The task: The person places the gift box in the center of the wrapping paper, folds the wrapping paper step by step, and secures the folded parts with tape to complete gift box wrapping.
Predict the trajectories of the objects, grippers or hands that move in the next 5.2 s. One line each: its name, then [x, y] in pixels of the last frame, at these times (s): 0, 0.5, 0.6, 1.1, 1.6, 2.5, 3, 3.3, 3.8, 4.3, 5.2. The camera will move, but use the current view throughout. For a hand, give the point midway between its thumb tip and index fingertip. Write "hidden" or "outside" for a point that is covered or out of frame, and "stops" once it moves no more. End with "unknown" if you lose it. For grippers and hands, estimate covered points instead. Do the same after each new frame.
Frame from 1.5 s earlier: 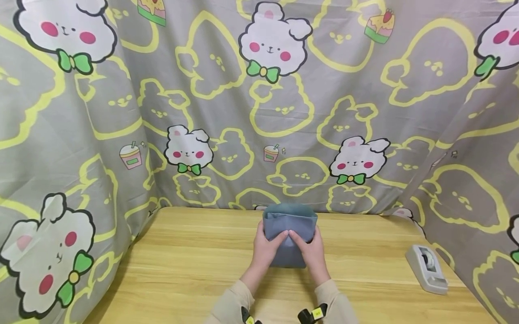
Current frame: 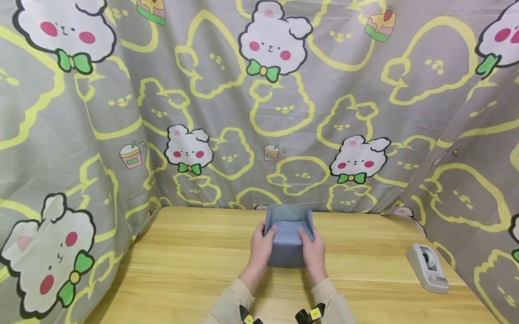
right hand: [304, 227] [305, 228] [306, 226] [312, 237] [309, 234] [312, 225] [310, 227] [309, 225] [310, 224] [310, 220] [310, 231]

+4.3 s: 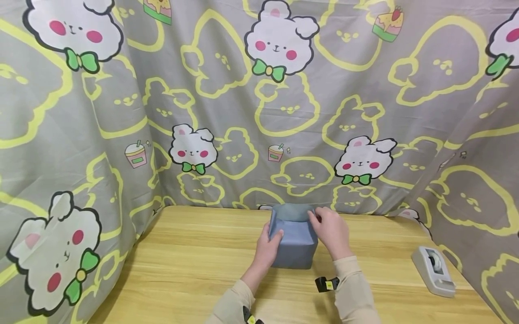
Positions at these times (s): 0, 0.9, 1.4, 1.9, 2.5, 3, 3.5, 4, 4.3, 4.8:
right hand: [315, 221] [314, 232] [313, 234] [313, 237] [309, 224] [310, 226] unknown

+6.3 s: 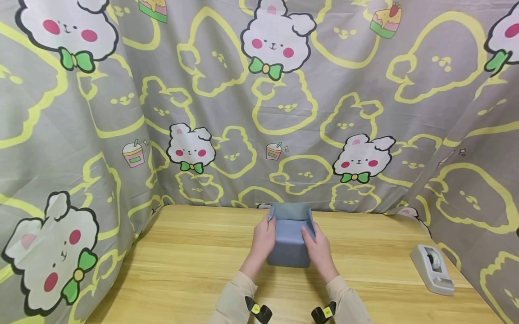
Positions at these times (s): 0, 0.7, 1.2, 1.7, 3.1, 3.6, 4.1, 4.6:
left hand: [272, 213] [275, 206] [276, 210] [273, 226] [273, 210] [274, 206] [275, 220] [274, 223]

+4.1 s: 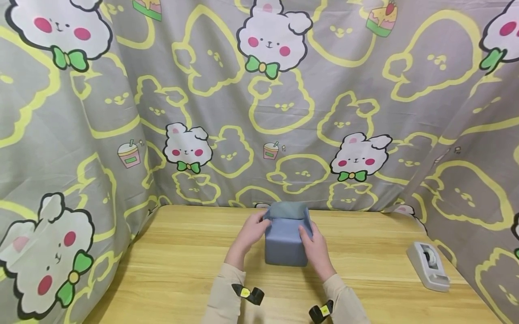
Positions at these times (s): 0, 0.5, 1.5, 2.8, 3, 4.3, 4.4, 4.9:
left hand: [273, 220] [271, 223] [270, 223] [278, 226] [280, 226] stops

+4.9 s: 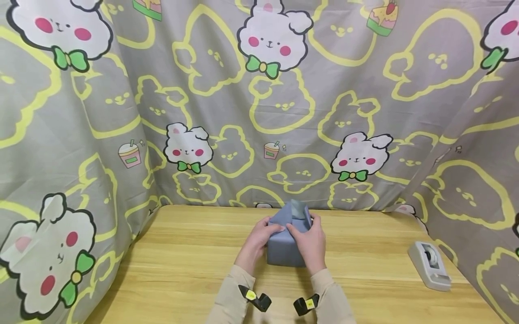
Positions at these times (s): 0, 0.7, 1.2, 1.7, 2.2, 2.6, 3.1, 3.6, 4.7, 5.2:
left hand: [284, 226] [280, 223] [281, 220] [283, 226] [285, 222] [285, 219] [284, 217] [286, 216] [291, 209] [290, 209]

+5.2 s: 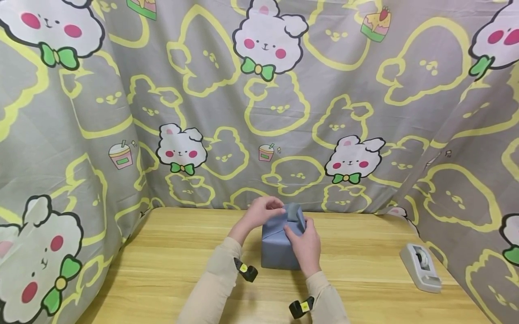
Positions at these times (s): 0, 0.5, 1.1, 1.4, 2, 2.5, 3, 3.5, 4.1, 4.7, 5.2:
left hand: [285, 211] [273, 223] [270, 225] [271, 225] [273, 227] [270, 225] [273, 227] stops
right hand: [294, 224] [294, 223] [294, 223] [294, 223] [295, 223] [308, 230] [305, 230] [306, 230] [303, 230] [309, 241] [309, 241]

